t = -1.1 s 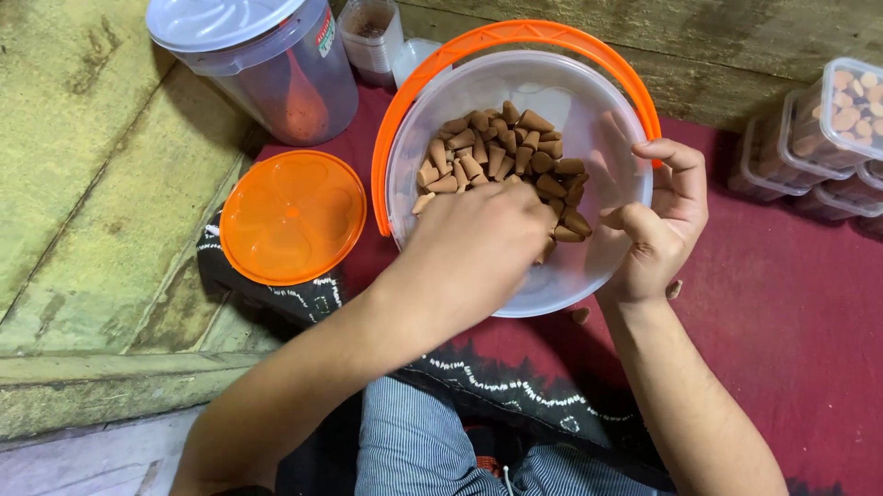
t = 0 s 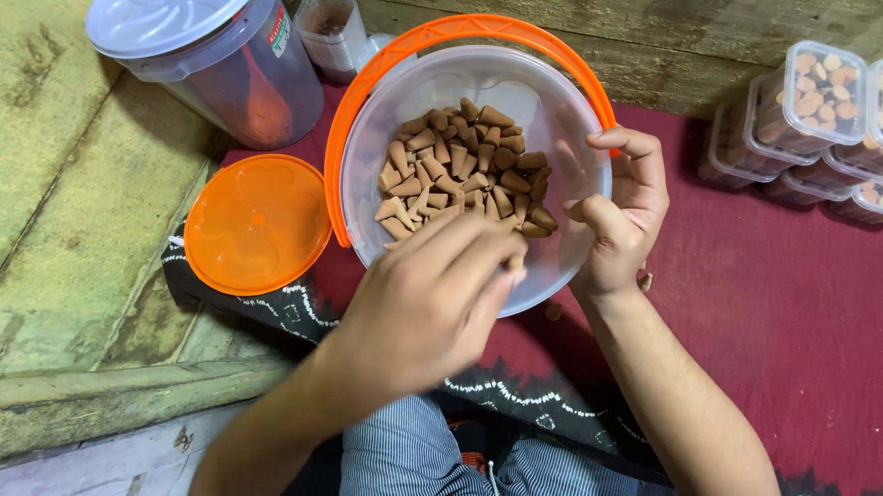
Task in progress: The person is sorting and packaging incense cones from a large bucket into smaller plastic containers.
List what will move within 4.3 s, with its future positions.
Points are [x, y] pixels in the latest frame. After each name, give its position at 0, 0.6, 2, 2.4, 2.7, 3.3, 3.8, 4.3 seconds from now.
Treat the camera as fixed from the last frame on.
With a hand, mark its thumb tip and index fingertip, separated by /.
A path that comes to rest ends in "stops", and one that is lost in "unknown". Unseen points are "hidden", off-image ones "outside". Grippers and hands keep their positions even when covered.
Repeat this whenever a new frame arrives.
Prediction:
small brown incense cone: [515, 262] hidden [513, 339] [513, 339] [513, 339] [513, 339] hidden hidden
left hand: [511, 270]/[509, 269] [514, 344]/[516, 336] [544, 245]/[549, 230] [516, 367]/[523, 359] [500, 337]/[499, 331] [531, 354]/[511, 331] [519, 340]/[526, 325] [538, 327]/[527, 340]

